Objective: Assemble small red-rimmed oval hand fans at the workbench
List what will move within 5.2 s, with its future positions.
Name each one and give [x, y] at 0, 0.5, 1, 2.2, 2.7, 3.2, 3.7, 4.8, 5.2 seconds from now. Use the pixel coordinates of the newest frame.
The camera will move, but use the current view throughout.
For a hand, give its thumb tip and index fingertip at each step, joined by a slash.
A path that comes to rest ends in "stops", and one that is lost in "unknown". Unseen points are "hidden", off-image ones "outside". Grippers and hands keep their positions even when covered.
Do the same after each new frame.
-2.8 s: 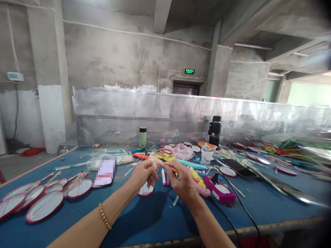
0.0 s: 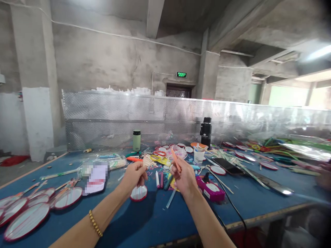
orange craft knife: [176, 161] [172, 164] [167, 163] [154, 169] [163, 164] [156, 165] [158, 167] [156, 166] [160, 163]
thin peach fan handle stick: [143, 161] [144, 164] [145, 164] [142, 156] [145, 162] [145, 160] [147, 162] [146, 163] [137, 153]
left hand: [149, 167]/[146, 172] [150, 168]/[148, 172] [152, 169]/[148, 174] [152, 165]/[152, 166] [149, 164]/[144, 162] [151, 164]/[149, 168] [151, 164]/[149, 169] [151, 166]/[149, 171] [142, 158]/[142, 161]
right hand: [175, 157]/[174, 161] [171, 161]/[170, 160] [166, 162]/[166, 162] [152, 173]/[155, 173] [163, 164]/[162, 160] [159, 166]/[157, 166] [158, 166]/[156, 168] [158, 166]/[156, 170] [161, 163]/[157, 163]

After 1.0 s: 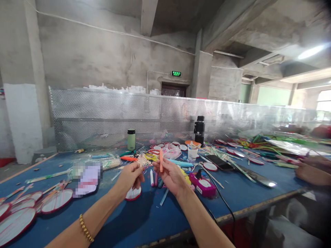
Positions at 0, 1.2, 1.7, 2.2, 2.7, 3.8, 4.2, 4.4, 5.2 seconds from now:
orange craft knife: [161, 161] [148, 167] [158, 162] [150, 163] [152, 165] [150, 164] [154, 161] [154, 150] hidden
thin peach fan handle stick: [140, 163] [137, 155] [139, 161] [139, 159] [141, 160] [140, 161] [131, 152] [120, 145] [107, 139]
left hand: [146, 167]/[143, 173] [146, 163]/[146, 165] [143, 162]/[138, 161] [145, 163]/[143, 166] [145, 162]/[144, 168] [145, 164]/[144, 169] [136, 157]/[136, 160] [124, 150]/[125, 148] [114, 143]/[113, 142]
right hand: [160, 160]/[160, 160] [146, 171]/[150, 171] [157, 162]/[156, 158] [153, 164]/[151, 165] [152, 164]/[150, 166] [152, 164]/[150, 168] [155, 161]/[151, 161] [158, 153]/[157, 148] [156, 121]/[153, 122]

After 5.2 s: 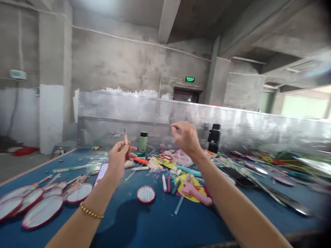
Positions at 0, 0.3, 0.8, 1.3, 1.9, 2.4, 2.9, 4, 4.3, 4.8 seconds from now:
thin peach fan handle stick: [126, 141] [152, 155] [154, 158] [156, 161] [159, 163] [157, 167] [161, 162] [164, 165] [161, 164] [154, 160]
blue craft knife: hidden hidden hidden hidden hidden [208, 149] [164, 160] [166, 163] [162, 164] [170, 161]
left hand: [132, 144]/[131, 143] [156, 161]/[155, 164] [160, 164]/[156, 167] [160, 165]/[157, 168] [164, 168]/[160, 172] [163, 169]/[159, 173] [165, 168]/[165, 171] [169, 173]/[167, 177] [165, 173]/[164, 178] [160, 168]/[158, 169]
right hand: [174, 127]/[170, 128] [212, 129]/[211, 131] [217, 149]/[219, 147] [208, 150]/[211, 148] unknown

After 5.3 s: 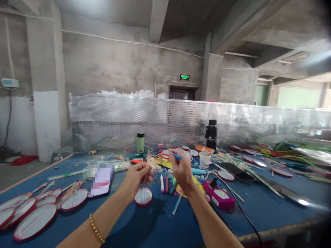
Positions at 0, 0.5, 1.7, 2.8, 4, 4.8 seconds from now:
thin peach fan handle stick: [148, 161] [151, 169] stops
blue craft knife: [176, 156] [167, 165] stops
left hand: [151, 167]/[150, 169] [156, 173]/[154, 174] stops
right hand: [170, 154]/[168, 153] [159, 161]/[159, 166] stops

